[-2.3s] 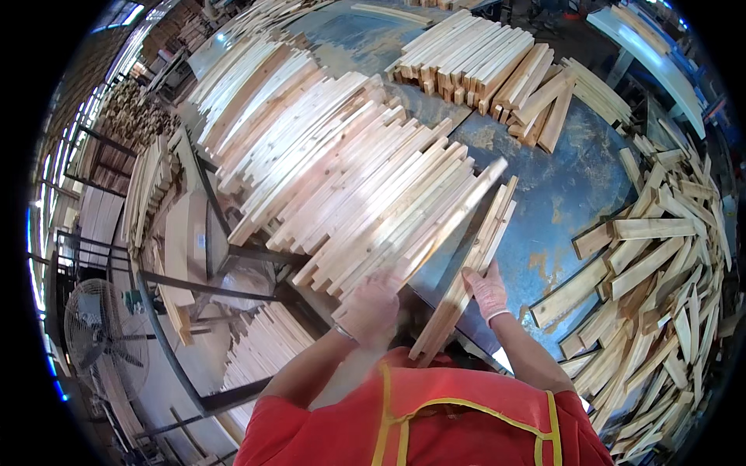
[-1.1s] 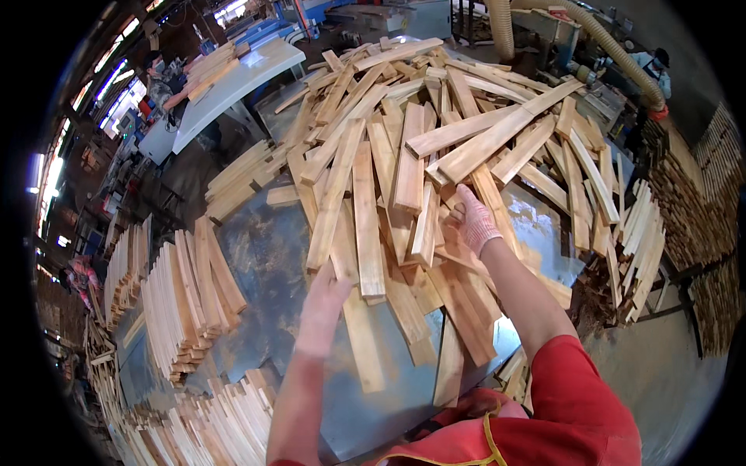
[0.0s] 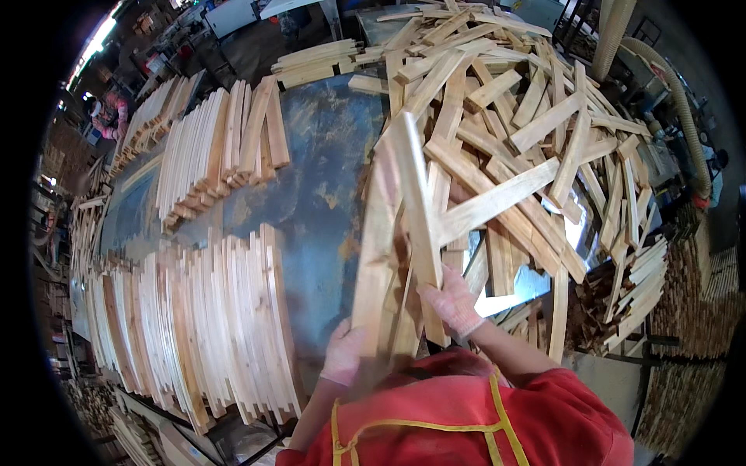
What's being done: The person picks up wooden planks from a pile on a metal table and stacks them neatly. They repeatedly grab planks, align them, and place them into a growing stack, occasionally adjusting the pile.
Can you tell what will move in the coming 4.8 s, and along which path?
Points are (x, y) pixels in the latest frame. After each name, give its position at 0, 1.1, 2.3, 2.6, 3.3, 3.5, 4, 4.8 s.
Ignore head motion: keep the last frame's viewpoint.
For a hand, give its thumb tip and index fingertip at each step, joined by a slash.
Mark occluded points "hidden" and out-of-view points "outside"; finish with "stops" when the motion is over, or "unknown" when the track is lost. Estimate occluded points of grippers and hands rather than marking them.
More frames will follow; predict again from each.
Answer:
whitish flat plank: (495, 202) (504, 212) (298, 309) (300, 309) hidden hidden hidden hidden
light wooden plank: hidden (560, 222) (308, 302) (309, 312) hidden hidden hidden hidden
pale straight plank: hidden (427, 241) (427, 241) (427, 241) (347, 292) (337, 318) (312, 308) hidden
pair of brownish planks: hidden hidden hidden hidden (430, 188) (427, 223) (323, 310) (326, 318)
cream plank: hidden hidden hidden hidden hidden hidden (388, 254) (358, 277)
long tan planks: hidden hidden hidden hidden hidden hidden (421, 226) (391, 277)
left hand: (361, 329)/(363, 316) (456, 282)/(451, 238) (322, 364)/(297, 344) (424, 329)/(402, 295) (365, 351)/(345, 316) (350, 373)/(339, 338) (340, 353)/(317, 329) (385, 367)/(368, 339)
right hand: (411, 297)/(414, 277) (553, 235)/(566, 226) (365, 272)/(365, 251) (488, 209)/(501, 176) (414, 184)/(434, 153) (418, 220)/(428, 188) (351, 292)/(355, 270) (394, 308)/(403, 267)

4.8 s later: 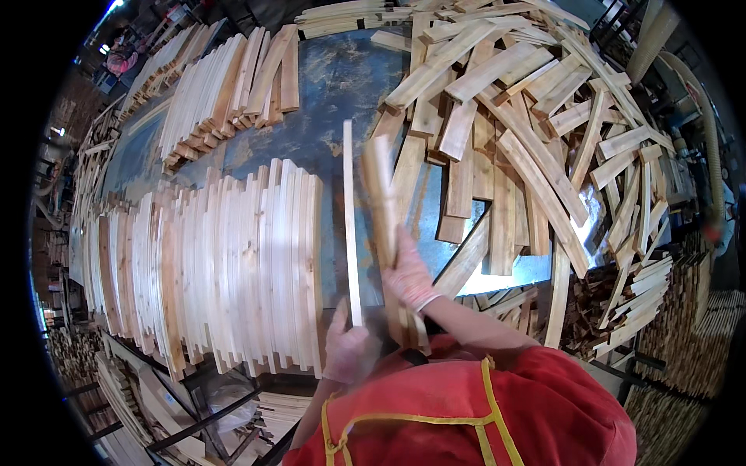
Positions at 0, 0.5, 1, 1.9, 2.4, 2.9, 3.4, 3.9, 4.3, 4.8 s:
cream plank: (351, 227) (316, 251) hidden hidden hidden hidden hidden hidden hidden hidden
long tan planks: (387, 233) (331, 250) hidden hidden hidden hidden hidden hidden hidden hidden
pale flat plank: (407, 181) (407, 181) (401, 177) (342, 279) hidden hidden hidden hidden hidden hidden
pair of honey-colored planks: (544, 198) (544, 198) (533, 191) (402, 266) hidden hidden hidden hidden hidden hidden
small bundle of aligned planks: hidden hidden hidden hidden (330, 264) (350, 252) (275, 123) (328, 266) (331, 268) hidden
wide bundle of aligned planks: hidden hidden hidden hidden hidden hidden hidden hidden (283, 278) (330, 260)
left hand: (367, 328)/(355, 297) (345, 314)/(324, 287) (376, 243)/(356, 214) (373, 355)/(368, 339) (306, 349)/(316, 341) (324, 248)/(306, 253) (219, 188)/(179, 165) (279, 302)/(278, 278) (224, 353)/(225, 351) (290, 366)/(290, 360)
right hand: (386, 267)/(401, 225) (419, 242)/(429, 211) (546, 190)/(557, 169) (412, 307)/(415, 269) (375, 252)/(384, 235) (375, 227)/(388, 208) (369, 162)/(388, 98) (382, 286)/(378, 254) (356, 297)/(369, 262) (405, 242)/(410, 224)

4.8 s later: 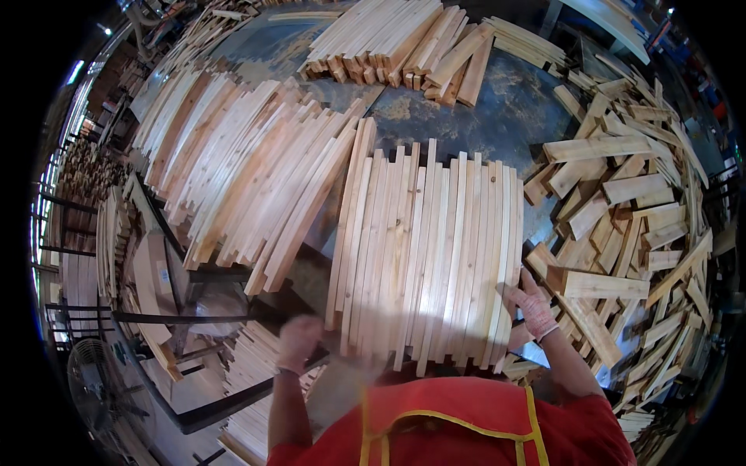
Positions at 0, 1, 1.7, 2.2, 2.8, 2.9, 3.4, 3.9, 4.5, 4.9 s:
wide bundle of aligned planks: (425, 259) (396, 45) (380, 23) stops
pair of knotty yellow planks: hidden hidden hidden (558, 295) (548, 291) (534, 268) (359, 205) hidden hidden hidden
slim tan plank: hidden hidden hidden (590, 372) (573, 369) (578, 348) (381, 208) hidden hidden hidden
pale narrow plank: hidden hidden hidden hidden hidden hidden hidden (382, 184) (675, 109) hidden
golden and pale plank pair: hidden hidden hidden (631, 279) (631, 279) (631, 279) (631, 279) (631, 279) (609, 292) (606, 272)
left hand: (320, 328)/(321, 322) (309, 80)/(317, 67) (322, 80)/(315, 63) (479, 235)/(504, 198) (466, 277)/(498, 247) (438, 277)/(465, 235) (335, 283)/(324, 249) (340, 272)/(344, 251) (618, 184)/(610, 157) (536, 271)/(530, 241)
right hand: (506, 285)/(511, 270) (485, 61)/(485, 65) (468, 73)/(478, 69) (601, 357)/(603, 368) (569, 365)/(587, 362) (571, 346)/(588, 336) (379, 207)/(386, 211) (396, 241)/(408, 223) (611, 320)/(620, 316) (593, 294)/(606, 280)

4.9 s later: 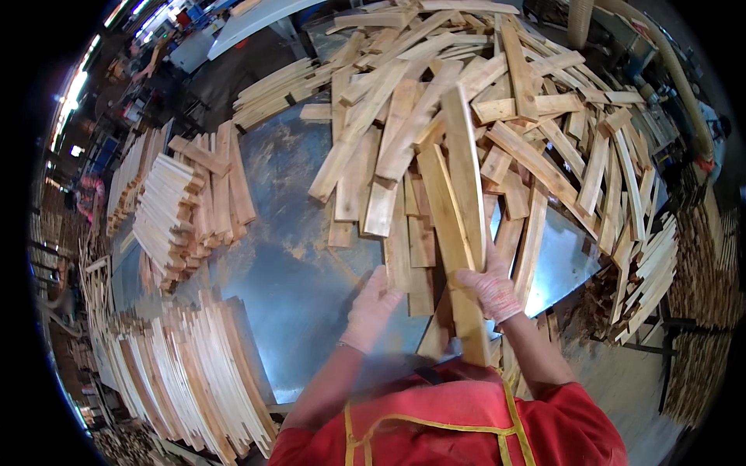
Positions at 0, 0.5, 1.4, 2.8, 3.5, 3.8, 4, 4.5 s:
golden and pale plank pair: (460, 233) (328, 297) hidden hidden hidden hidden hidden hidden
long pale plank: (356, 130) (356, 130) (362, 128) (303, 201) stops
long pinkish plank: (417, 120) (417, 120) (424, 121) (380, 252) hidden hidden hidden hidden
broad pinkish plank: hidden hidden hidden (366, 290) (347, 241) (355, 197) (359, 210) (270, 335)
broad tan plank: hidden hidden hidden hidden (420, 218) (378, 197) (383, 212) (298, 340)
left hand: (399, 294)/(381, 269) (333, 349)/(319, 343) (327, 179)/(308, 171) (278, 406)/(254, 394) (351, 268)/(339, 242) (369, 227)/(333, 206) (375, 244)/(347, 231) (301, 393)/(278, 383)
right hand: (459, 271)/(473, 234) (338, 400)/(335, 381) (421, 139)/(457, 131) (379, 271)/(401, 230) (420, 257)/(423, 234) (376, 225)/(386, 204) (381, 242)/(388, 218) (312, 377)/(316, 349)

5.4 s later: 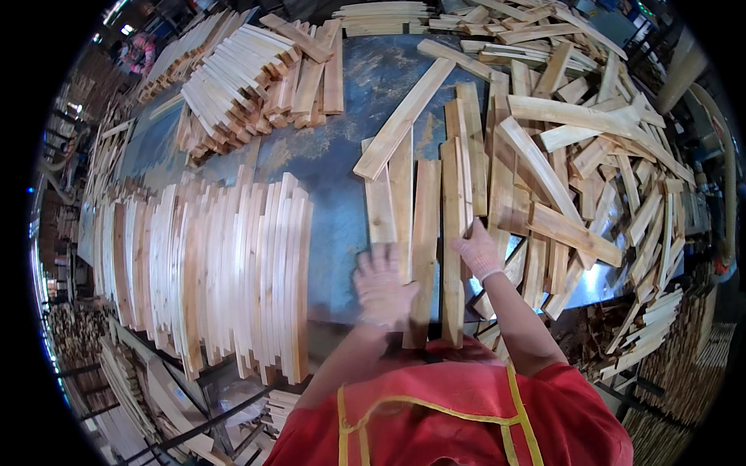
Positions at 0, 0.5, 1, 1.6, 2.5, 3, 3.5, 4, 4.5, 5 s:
long pale plank: (403, 116) (403, 116) (403, 116) (403, 116) (326, 141) (322, 256) hidden hidden hidden hidden
pair of pale knotty planks: (388, 216) (317, 247) (309, 253) hidden hidden hidden hidden hidden hidden hidden
brown plank: (423, 250) (423, 250) (403, 269) (372, 237) hidden hidden hidden hidden hidden hidden
smooth beige plank: hidden (445, 146) (445, 146) (445, 146) (456, 135) (336, 247) hidden hidden hidden hidden
yellow-brown plank: hidden (452, 241) (452, 241) (452, 241) (452, 241) (452, 241) (448, 225) (427, 218) (404, 211) (385, 211)
left hand: (413, 283)/(391, 247) (333, 338)/(303, 311) (344, 341)/(323, 307) (398, 330)/(387, 289) (294, 208)/(283, 190) (348, 349)/(330, 320) (348, 344)/(333, 309) (216, 323)/(193, 312) (239, 293)/(219, 272) (388, 264)/(365, 233)
right hand: (455, 242)/(475, 218) (310, 292)/(323, 265) (409, 282)/(424, 245) (380, 296)/(384, 280) (461, 160)/(463, 139) (332, 307)/(343, 284) (473, 273)/(471, 240) (422, 246)/(427, 211) (398, 293)/(398, 271) (580, 232)/(577, 230)

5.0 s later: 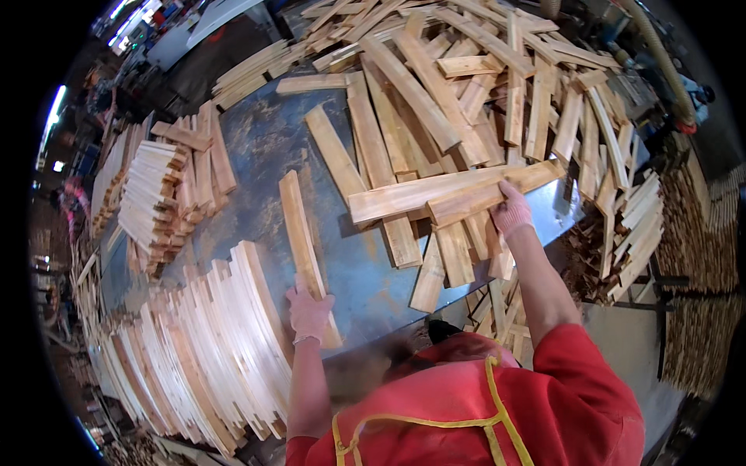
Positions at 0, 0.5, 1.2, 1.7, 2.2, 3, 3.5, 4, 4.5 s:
yellow-brown plank: (305, 254) (284, 296) hidden hidden hidden hidden hidden hidden hidden
golden knotty plank: (495, 193) (363, 269) hidden hidden hidden hidden hidden hidden hidden
pale pink plank: (420, 193) (420, 193) (437, 170) (617, 220) hidden hidden hidden hidden hidden
light tan plank: hidden hidden (384, 181) (401, 218) (382, 187) (283, 320) hidden hidden hidden
pale-edged plank: hidden hidden hidden hidden hidden (371, 272) (285, 304) stops
flat beige plank: hidden hidden hidden hidden hidden (299, 155) (291, 163) (317, 259) (279, 300)
left hand: (327, 298)/(297, 280) (312, 358)/(288, 341) (322, 342)/(293, 319) (388, 215)/(355, 204) (383, 223)/(361, 225) (328, 366)/(297, 360) (334, 365)/(309, 354) (336, 359)/(309, 349) (319, 339)/(302, 338)
right hand: (501, 180)/(499, 178) (368, 296)/(367, 283) (463, 223)/(476, 196) (596, 262)/(606, 252) (595, 210)/(602, 193) (370, 286)/(370, 263) (299, 195)/(296, 177) (345, 275)/(346, 262) (255, 258)/(251, 229)

